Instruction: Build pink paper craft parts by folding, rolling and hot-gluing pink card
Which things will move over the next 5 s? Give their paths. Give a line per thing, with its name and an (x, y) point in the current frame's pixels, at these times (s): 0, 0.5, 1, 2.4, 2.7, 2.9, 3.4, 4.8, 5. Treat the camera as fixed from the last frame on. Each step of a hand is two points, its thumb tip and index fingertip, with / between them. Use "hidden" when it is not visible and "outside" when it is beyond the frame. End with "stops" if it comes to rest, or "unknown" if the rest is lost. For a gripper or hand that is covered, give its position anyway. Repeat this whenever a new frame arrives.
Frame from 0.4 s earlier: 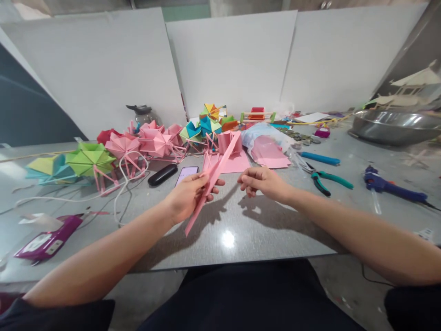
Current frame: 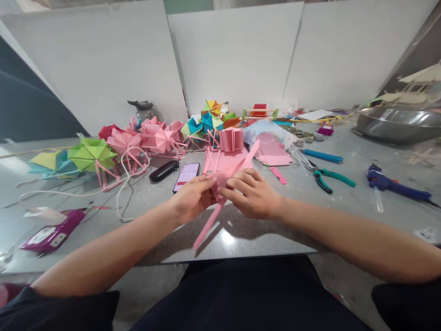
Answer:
rolled pink paper sheet: (225, 187) (226, 180) (218, 166) (272, 88) (281, 104) (258, 159) (235, 179) (222, 192) (216, 195)
left hand: (222, 178)/(222, 185) (207, 164)/(209, 168) (172, 137)/(181, 134) unknown
right hand: (231, 194)/(218, 195) (229, 199)/(234, 205) (235, 196)/(242, 204) (284, 106)/(285, 103) (294, 120)/(292, 122) (269, 161)/(264, 168) (248, 187)/(249, 196) (246, 210)/(240, 217) (246, 223)/(239, 230)

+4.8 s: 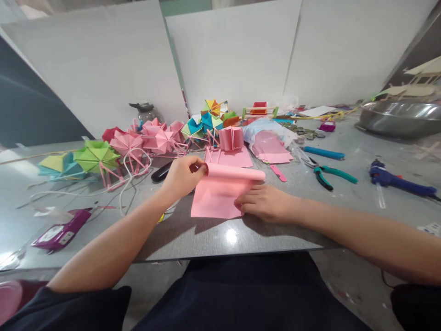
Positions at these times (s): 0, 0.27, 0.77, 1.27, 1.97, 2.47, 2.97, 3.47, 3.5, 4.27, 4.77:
rolled pink paper sheet: (222, 190) (216, 193) (220, 212) (234, 188) (234, 184) (234, 180) (237, 185) stops
left hand: (204, 169)/(203, 173) (196, 158)/(193, 157) (217, 180)/(207, 186) (232, 205)/(235, 206) (224, 204)/(224, 178) (231, 202)/(233, 179) (232, 204)/(239, 192) (241, 211)/(244, 193) (241, 210)/(244, 193) (238, 208)/(240, 194) (238, 208)/(239, 192)
right hand: (245, 208)/(240, 215) (245, 221)/(238, 227) (246, 221)/(239, 227) (243, 211)/(241, 218) (252, 207)/(246, 214) (241, 206)/(241, 209) (253, 209)/(246, 216) (256, 215)/(253, 222) (256, 215)/(253, 222) (255, 217)/(256, 222) (252, 217)/(252, 211)

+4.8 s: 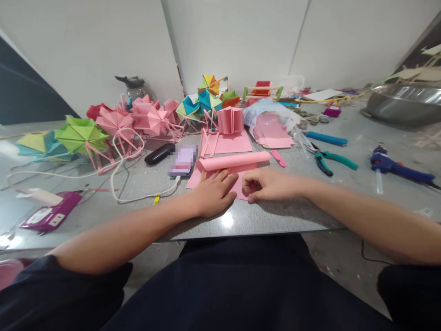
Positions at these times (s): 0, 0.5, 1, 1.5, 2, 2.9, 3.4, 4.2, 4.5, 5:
left hand: (235, 192)/(237, 177) (235, 192)/(237, 177) (235, 193)/(237, 178) (235, 193)/(237, 178) (237, 192)/(240, 187) (237, 208)/(247, 203) stops
right hand: (249, 202)/(249, 196) (247, 200)/(252, 199) (252, 203)/(253, 197) (249, 201)/(251, 196) (244, 194)/(247, 191) (260, 198)/(257, 201) (254, 204)/(257, 207) (254, 208)/(261, 209) (253, 212)/(261, 210) (251, 213)/(260, 209)

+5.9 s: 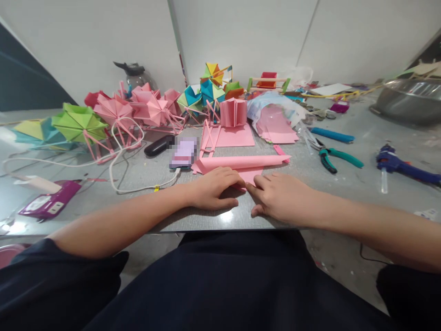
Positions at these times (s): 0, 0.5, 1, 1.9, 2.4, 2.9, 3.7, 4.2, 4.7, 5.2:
rolled pink paper sheet: (243, 168) (241, 166) (239, 165) (239, 163) (239, 162) (239, 161) (237, 159) (238, 174) stops
left hand: (239, 204)/(243, 194) (239, 204)/(247, 196) (239, 202)/(243, 193) (238, 199)/(243, 176) (236, 199)/(243, 182) (238, 201)/(242, 176) (237, 190)/(242, 180) (246, 215)/(246, 193) (245, 214)/(243, 189) (243, 214)/(242, 185)
right hand: (249, 213)/(250, 191) (249, 214)/(256, 194) (248, 209)/(255, 195) (243, 208)/(248, 187) (243, 208)/(249, 188) (238, 202)/(247, 185) (244, 172)/(242, 174) (251, 186)/(249, 191) (245, 197)/(249, 194) (243, 195)/(248, 190)

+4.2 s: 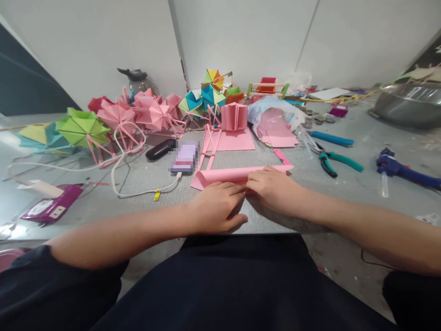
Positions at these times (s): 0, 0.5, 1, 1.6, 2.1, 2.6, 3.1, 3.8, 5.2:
rolled pink paper sheet: (239, 177) (242, 177) (239, 174) (239, 173) (238, 171) (238, 168) (235, 164) (236, 178) (239, 170)
left hand: (247, 219)/(247, 197) (246, 219)/(244, 193) (244, 218)/(243, 188) (243, 219)/(241, 189) (243, 218)/(241, 187) (242, 212)/(241, 185) (242, 204)/(237, 185) (249, 231)/(245, 198) (249, 225)/(245, 183)
right hand: (252, 190)/(250, 194) (246, 201)/(250, 197) (244, 199)/(249, 194) (242, 198)/(248, 195) (242, 196)/(247, 193) (239, 192)/(239, 188) (243, 177)/(241, 179) (249, 189)/(250, 195) (242, 205)/(243, 192)

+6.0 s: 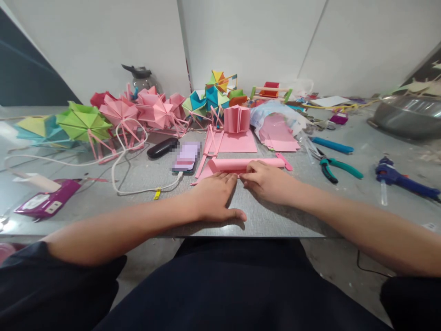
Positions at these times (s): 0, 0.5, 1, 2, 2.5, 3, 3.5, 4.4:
rolled pink paper sheet: (241, 167) (240, 173) (246, 185) (247, 178) (247, 171) (247, 166) (238, 161) (253, 188)
left hand: (248, 220)/(236, 182) (253, 228)/(238, 186) (255, 259)/(242, 201) (254, 237)/(240, 190) (251, 226)/(235, 186) (249, 209)/(235, 179) (247, 200)/(233, 171) (253, 259)/(245, 202)
right hand: (243, 182)/(242, 184) (248, 186)/(246, 189) (258, 202)/(254, 205) (242, 220)/(240, 192) (241, 208)/(240, 184) (242, 187)/(238, 181) (243, 171)/(241, 175) (259, 227)/(252, 202)

